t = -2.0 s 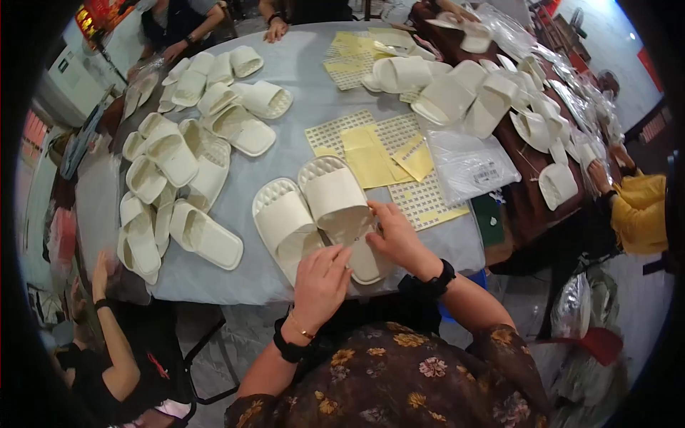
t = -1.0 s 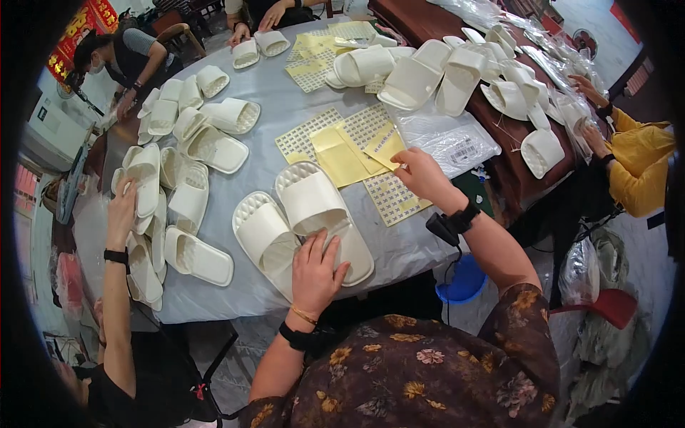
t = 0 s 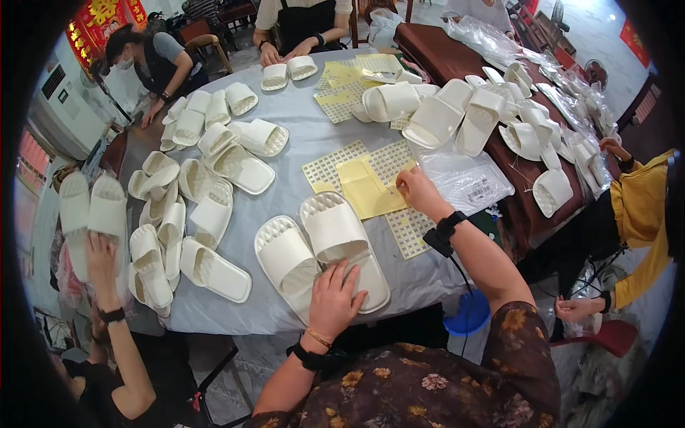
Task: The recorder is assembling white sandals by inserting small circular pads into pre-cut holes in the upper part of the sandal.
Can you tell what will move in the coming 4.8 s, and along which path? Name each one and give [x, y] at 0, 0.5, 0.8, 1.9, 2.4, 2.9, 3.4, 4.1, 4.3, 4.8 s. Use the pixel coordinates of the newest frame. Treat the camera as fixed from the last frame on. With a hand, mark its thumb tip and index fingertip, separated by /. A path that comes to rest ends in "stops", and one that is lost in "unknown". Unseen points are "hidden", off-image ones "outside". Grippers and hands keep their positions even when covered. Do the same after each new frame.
white slide sandal: [289, 263] [289, 263] [289, 263] [289, 263] [289, 263] [291, 265] [253, 256] [162, 226] stops
white slide sandal: [342, 246] [342, 246] [342, 246] [342, 246] [342, 246] [345, 246] [304, 248] [189, 190] stops
left hand: [364, 292]/[356, 268] [366, 291]/[357, 267] [367, 292]/[359, 269] [366, 291]/[350, 266] [364, 288]/[350, 265] [342, 280]/[327, 263] [311, 261]/[283, 257] [362, 410]/[356, 383] unknown
right hand: [400, 187]/[399, 184] [402, 188]/[401, 185] [405, 189]/[405, 185] [361, 265]/[365, 263] [362, 258]/[368, 251] [393, 259]/[395, 256] stops

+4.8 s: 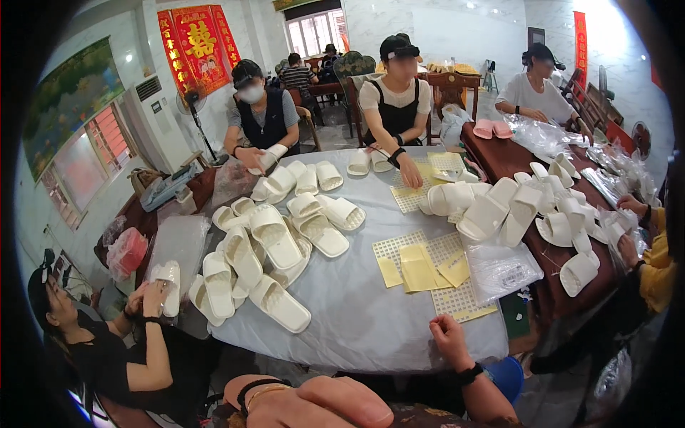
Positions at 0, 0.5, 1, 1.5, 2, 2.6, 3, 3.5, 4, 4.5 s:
white slide sandal: [520, 215] [520, 215] [520, 215] [520, 215] [523, 214] [560, 219] [573, 202] [491, 239] [366, 319] [353, 324]
white slide sandal: hidden hidden hidden hidden hidden hidden hidden [529, 198] [393, 290] [395, 301]
left hand: outside outside [364, 363]/[358, 351] [358, 347]/[356, 339] [362, 348]/[358, 339] [365, 347]/[361, 339] [371, 349]/[368, 342] [373, 347]/[365, 332] [344, 339]/[324, 321] [336, 320]/[330, 298]
right hand: [432, 325]/[433, 326] [432, 326]/[433, 326] [477, 297]/[474, 297] [558, 224]/[559, 221] [528, 195]/[530, 193] [575, 203]/[572, 203] [584, 199]/[582, 199] [536, 233]/[523, 212] [414, 316]/[416, 299] [410, 297]/[418, 300]

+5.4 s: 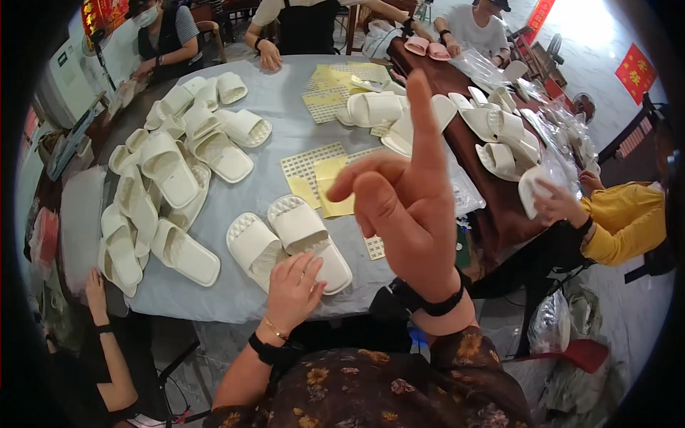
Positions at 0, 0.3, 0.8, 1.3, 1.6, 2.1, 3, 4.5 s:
right hand: [363, 180]/[404, 97] [321, 196]/[376, 11] [323, 249]/[316, 229] [327, 260]/[327, 257] [325, 259]/[326, 255] [323, 259]/[325, 257] [325, 260]/[327, 251] [330, 253]/[331, 248]

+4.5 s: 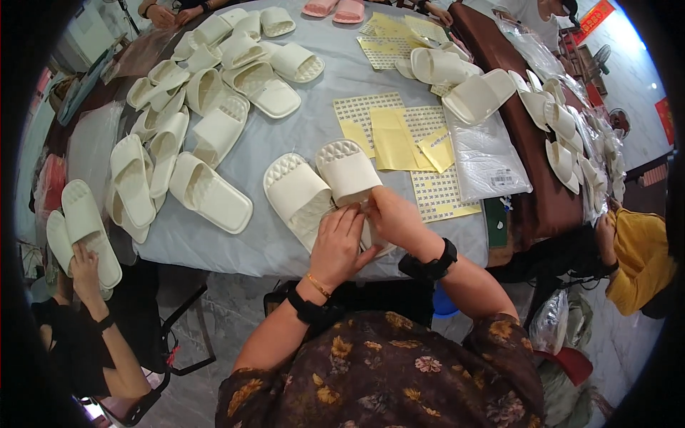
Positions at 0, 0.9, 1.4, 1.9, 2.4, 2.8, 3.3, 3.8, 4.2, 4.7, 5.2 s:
white slide sandal: [299, 201] [305, 204] [290, 190] [171, 106] hidden hidden hidden hidden hidden hidden hidden
white slide sandal: [352, 182] [355, 195] [346, 194] [198, 133] [224, 126] [224, 126] hidden hidden hidden hidden hidden
white slide sandal: [563, 167] [563, 167] [563, 167] [563, 167] [557, 163] [549, 175] [621, 163] [353, 210] [287, 219] [297, 222] [284, 211]
white slide sandal: hidden hidden hidden hidden hidden [578, 161] [571, 180] [380, 180] [355, 195] [345, 204] [340, 198]
left hand: [374, 247]/[362, 214] [350, 242]/[341, 220] [353, 203]/[321, 194] [195, 132]/[178, 119] [310, 240]/[299, 216] [313, 240]/[300, 218] [326, 246]/[313, 219] [296, 226]/[301, 194] [273, 214]/[253, 198] [308, 228]/[273, 202] [355, 247]/[354, 224]
right hand: [372, 209]/[374, 204] [380, 214]/[385, 212] [384, 222]/[388, 220] [410, 213]/[410, 211] [552, 163]/[570, 164] [551, 171]/[563, 164] [634, 183]/[632, 159] [381, 246]/[365, 199] [381, 207]/[386, 188] [368, 194]/[372, 188] [364, 201]/[365, 189]

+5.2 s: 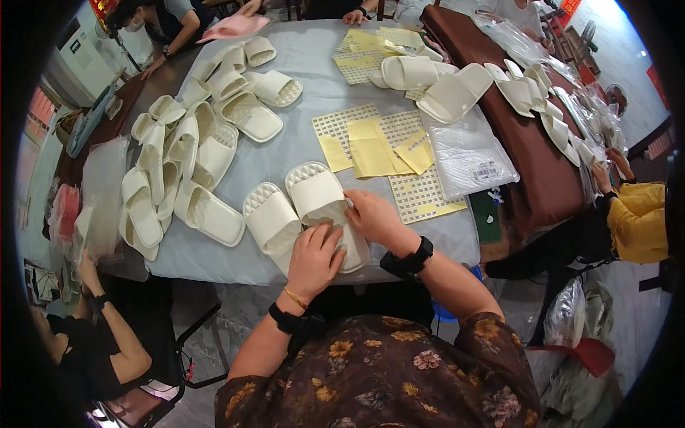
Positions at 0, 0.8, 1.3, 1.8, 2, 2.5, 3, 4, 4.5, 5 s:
right hand: [349, 210]/[349, 198] [407, 192]/[408, 188] [406, 192]/[407, 187] [407, 192]/[408, 186] [407, 193]/[408, 188] [407, 193]/[408, 186] [407, 193]/[409, 188] [348, 236]/[345, 229] [356, 232]/[355, 220] [366, 233]/[362, 225]

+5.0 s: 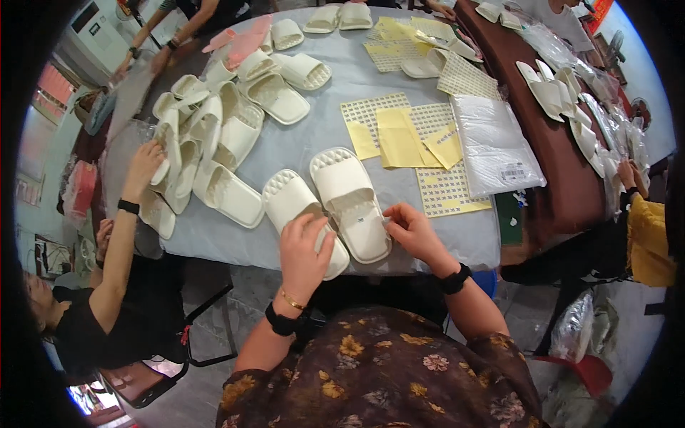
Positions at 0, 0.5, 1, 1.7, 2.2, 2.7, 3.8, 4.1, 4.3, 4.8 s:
white slide sandal: [296, 214] [290, 198] [206, 103] [198, 136] stops
white slide sandal: [351, 203] [339, 203] [233, 112] [264, 115] stops
white slide sandal: hidden hidden hidden [583, 177] [583, 177] [572, 163] [332, 209] [339, 198] [342, 227] [346, 240]
white slide sandal: hidden hidden hidden [585, 143] [579, 140] [574, 132] [366, 282] [348, 246] [358, 201] [356, 188]
left hand: [339, 238]/[330, 218] [350, 218]/[322, 201] [226, 129]/[210, 116] [327, 236]/[319, 218] [329, 235]/[320, 218] [335, 236]/[325, 217] [306, 248]/[285, 200] [310, 216]/[296, 196] [312, 218]/[306, 199] [311, 222]/[313, 204]
right hand: [389, 225]/[386, 217] [389, 228]/[386, 220] [391, 220]/[386, 213] [562, 183]/[560, 181] [574, 164]/[585, 158] [572, 154]/[571, 152] [381, 255]/[371, 209] [396, 229]/[380, 187] [402, 197]/[398, 165] [382, 208]/[378, 175]

